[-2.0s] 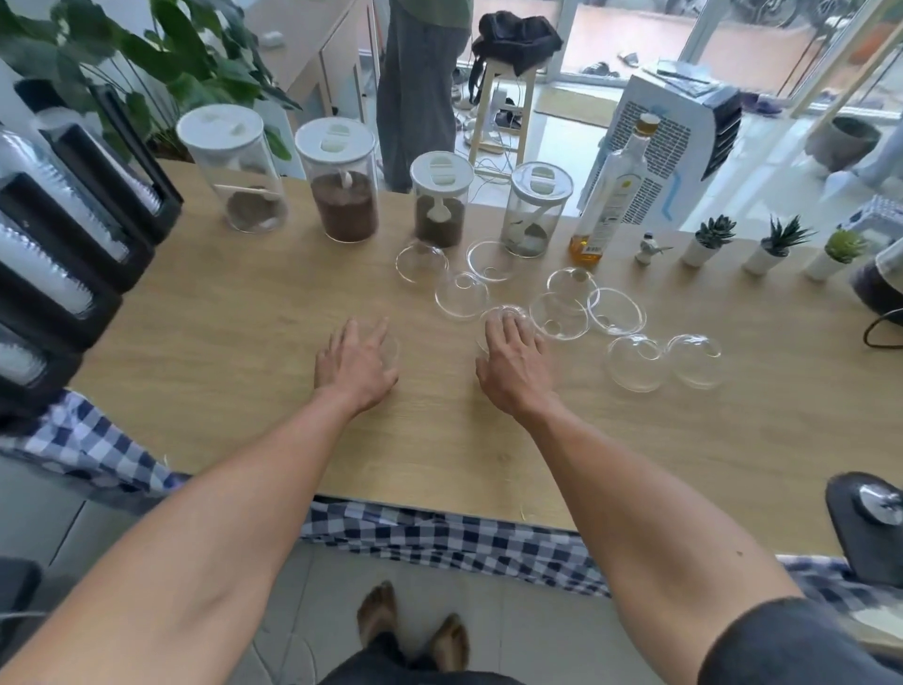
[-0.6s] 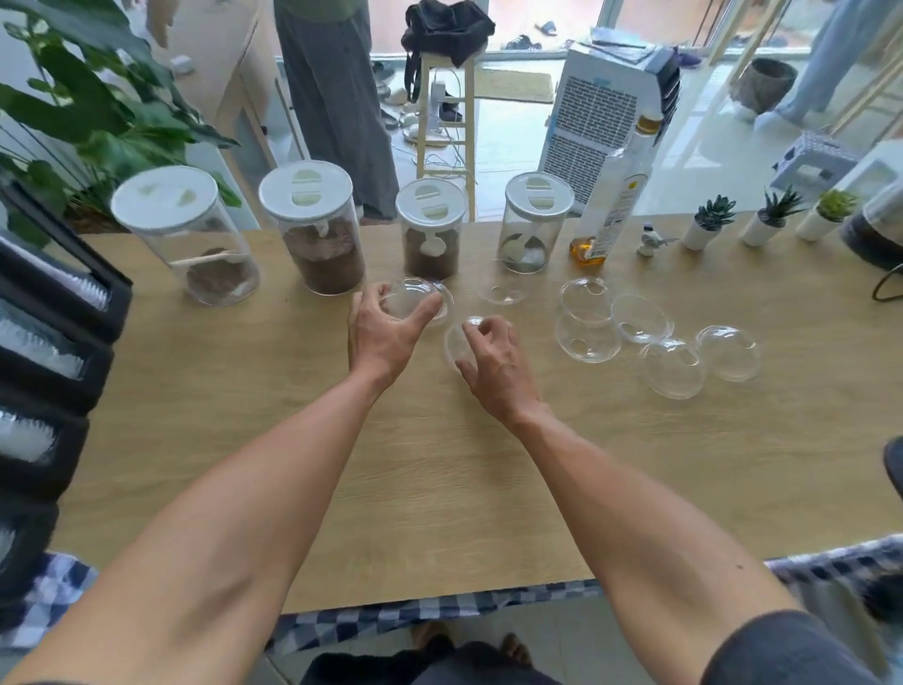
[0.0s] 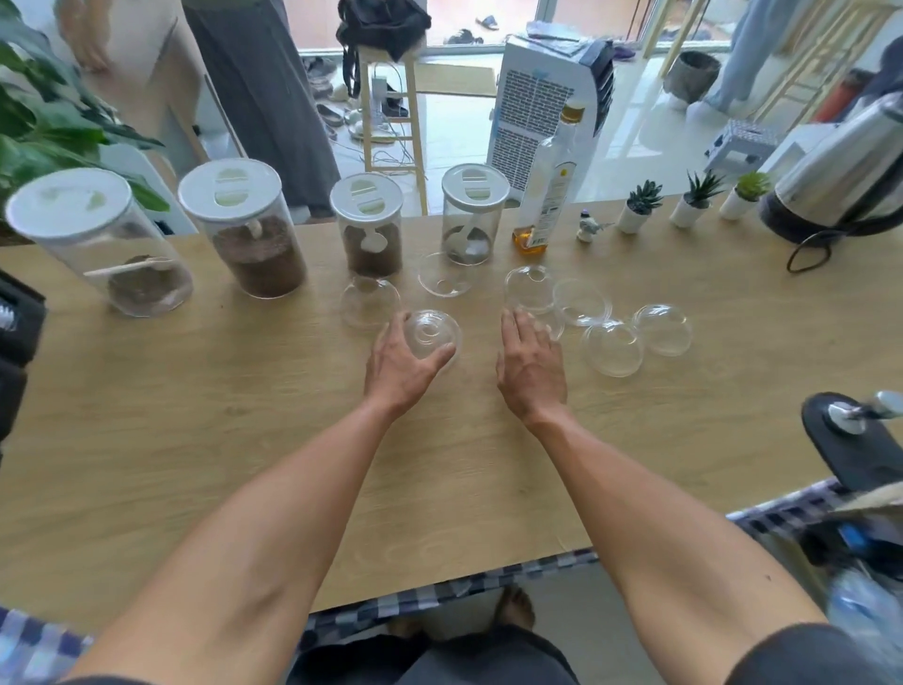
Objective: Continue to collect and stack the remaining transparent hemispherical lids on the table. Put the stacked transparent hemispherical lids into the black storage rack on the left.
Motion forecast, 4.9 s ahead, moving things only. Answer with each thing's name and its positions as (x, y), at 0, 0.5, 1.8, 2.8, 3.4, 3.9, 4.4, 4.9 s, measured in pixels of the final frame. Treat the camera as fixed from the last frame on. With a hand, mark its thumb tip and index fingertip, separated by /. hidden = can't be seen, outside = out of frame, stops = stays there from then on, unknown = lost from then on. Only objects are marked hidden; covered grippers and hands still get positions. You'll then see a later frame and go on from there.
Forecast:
clear dome lid: (430, 340) (430, 340) (430, 344) (448, 356) (448, 354) (415, 365) (281, 392) outside
clear dome lid: (370, 302) (370, 302) (372, 298) (437, 338) (445, 343) (415, 353) (277, 378) outside
clear dome lid: (538, 323) (482, 286) (430, 340) hidden hidden hidden hidden hidden
left hand: (454, 344)/(409, 313) (448, 341)/(401, 315) (392, 312)/(341, 271) (456, 365)/(413, 312) (427, 353)/(431, 339) (391, 366)/(390, 352) (245, 388)/(240, 382) outside
right hand: (509, 354)/(512, 312) (507, 287)/(497, 274) (412, 368)/(449, 311) (447, 397)/(471, 317) (468, 351)/(455, 338) (432, 356)/(433, 343) (316, 384)/(288, 374) outside

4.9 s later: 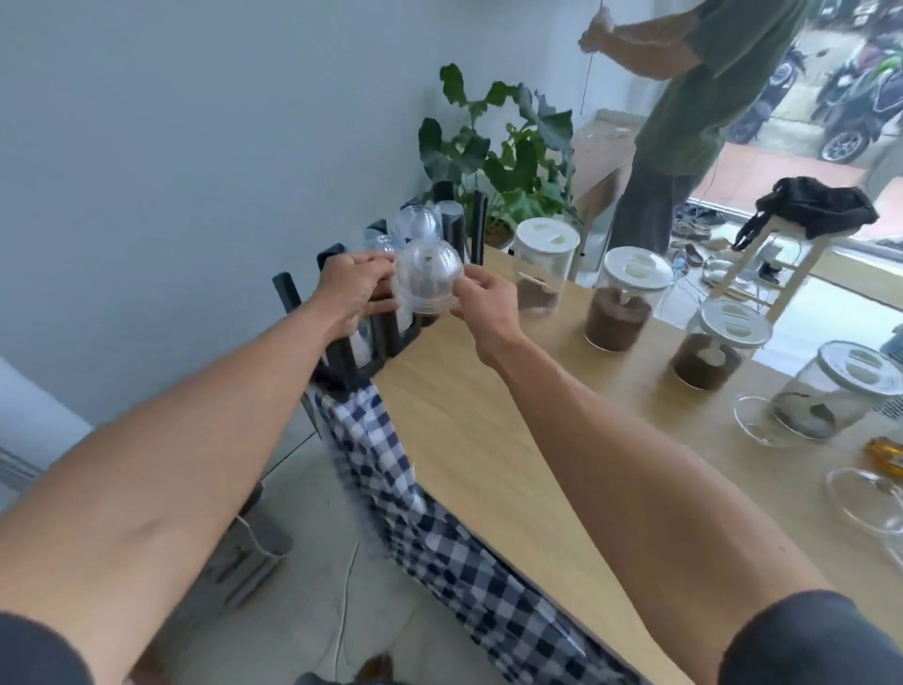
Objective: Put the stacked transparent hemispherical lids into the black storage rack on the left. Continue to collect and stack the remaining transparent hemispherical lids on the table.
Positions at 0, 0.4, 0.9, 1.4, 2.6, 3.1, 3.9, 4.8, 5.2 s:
clear dome lid: (427, 284) (328, 256) (321, 289) (332, 318) hidden hidden hidden hidden hidden
clear dome lid: (427, 273) (327, 246) (322, 282) (333, 312) hidden hidden hidden hidden hidden
clear dome lid: (765, 421) (765, 421) (765, 421) (765, 421) (765, 421) (765, 421) (765, 413) (839, 414) (846, 412)
clear dome lid: outside outside outside outside outside outside outside outside (883, 484)
left hand: (393, 269)/(400, 264) (297, 237)/(304, 234) (302, 278)/(312, 280) (308, 310)/(318, 316) (476, 320)/(482, 292) (713, 462)/(712, 422) (767, 458)/(776, 442) (827, 424)/(845, 407) (814, 401)/(824, 392)
right hand: (456, 289)/(443, 278) (359, 265)/(363, 263) (347, 304)/(359, 298) (357, 327)/(361, 330) (558, 373)/(566, 364) (815, 534)/(825, 527) (891, 563)/(902, 553) outside outside

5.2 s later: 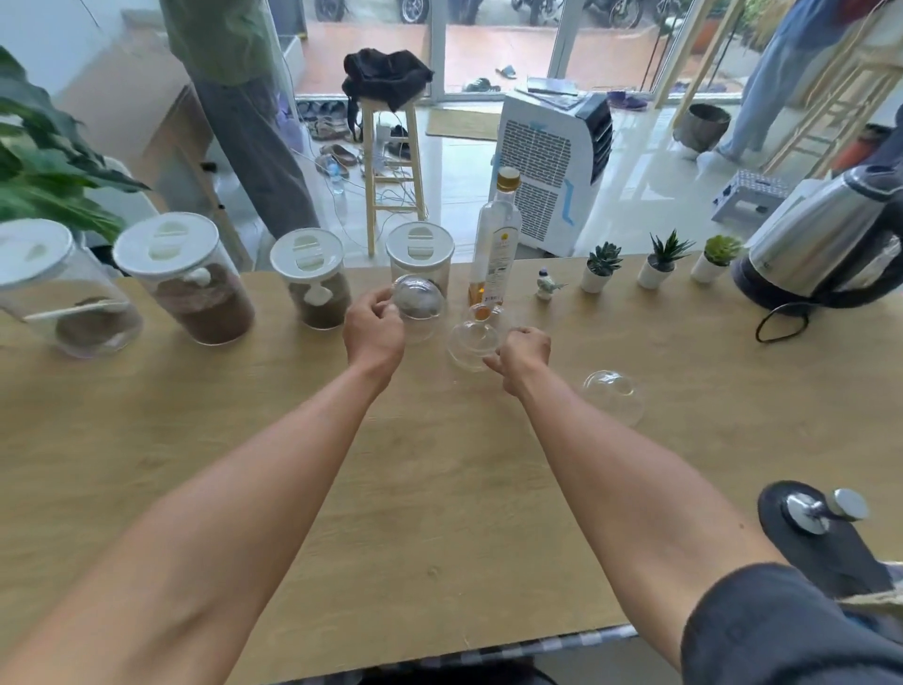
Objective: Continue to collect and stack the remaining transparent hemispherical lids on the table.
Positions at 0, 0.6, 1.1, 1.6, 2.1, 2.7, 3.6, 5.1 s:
clear dome lid: (418, 301) (458, 336) (472, 359) (468, 357) hidden hidden hidden hidden
clear dome lid: (481, 331) (472, 356) hidden hidden hidden hidden hidden hidden
clear dome lid: (474, 349) (474, 349) (474, 349) (474, 349) (474, 349) (479, 365) (477, 364) (438, 372)
clear dome lid: (552, 416) (552, 416) (549, 410) (511, 361) (464, 354) (480, 360) hidden hidden
clear dome lid: (611, 397) (611, 397) (611, 397) (611, 397) (611, 397) (608, 391) (480, 359) (442, 361)
left hand: (390, 307)/(397, 291) (429, 351)/(441, 329) (456, 364)/(450, 354) (432, 358)/(437, 350) (421, 351)/(423, 341) (460, 354)/(457, 338) (447, 365)/(465, 344) (415, 363)/(418, 355)
right hand: (508, 345)/(504, 334) (504, 362)/(507, 358) (528, 418)/(551, 385) (480, 379)/(523, 344) (445, 369)/(478, 327) (586, 385)/(628, 363) (469, 373)/(493, 334) (466, 364)/(444, 349)

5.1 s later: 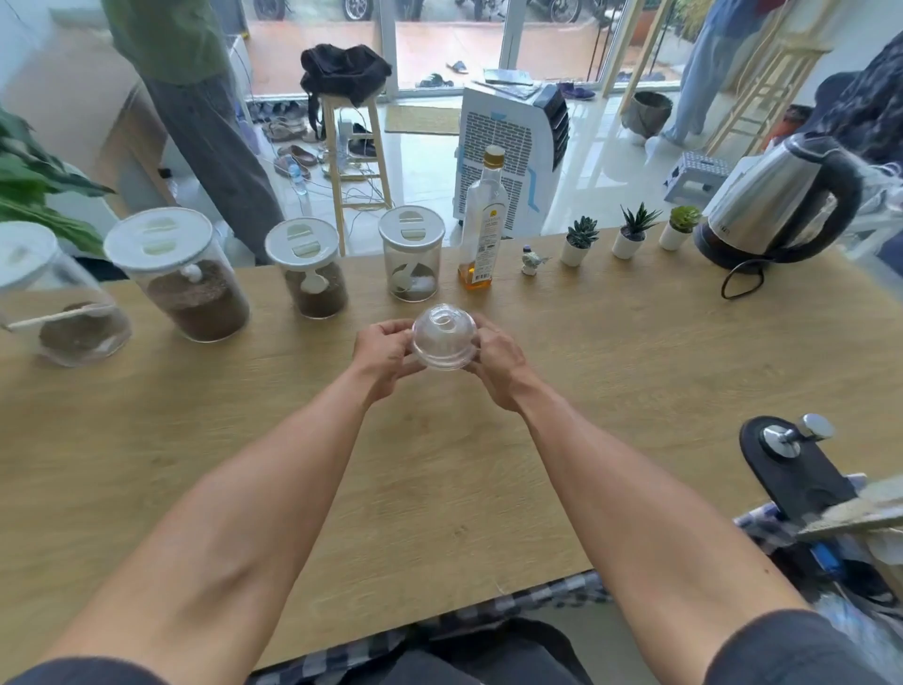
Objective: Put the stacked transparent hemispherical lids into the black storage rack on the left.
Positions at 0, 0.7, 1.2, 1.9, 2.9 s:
clear dome lid: (444, 343) (293, 432) outside outside outside
clear dome lid: (444, 335) (290, 431) outside outside outside
left hand: (418, 338)/(420, 331) (250, 436)/(259, 433) outside outside outside
right hand: (470, 333)/(447, 322) (327, 399)/(310, 403) outside outside outside

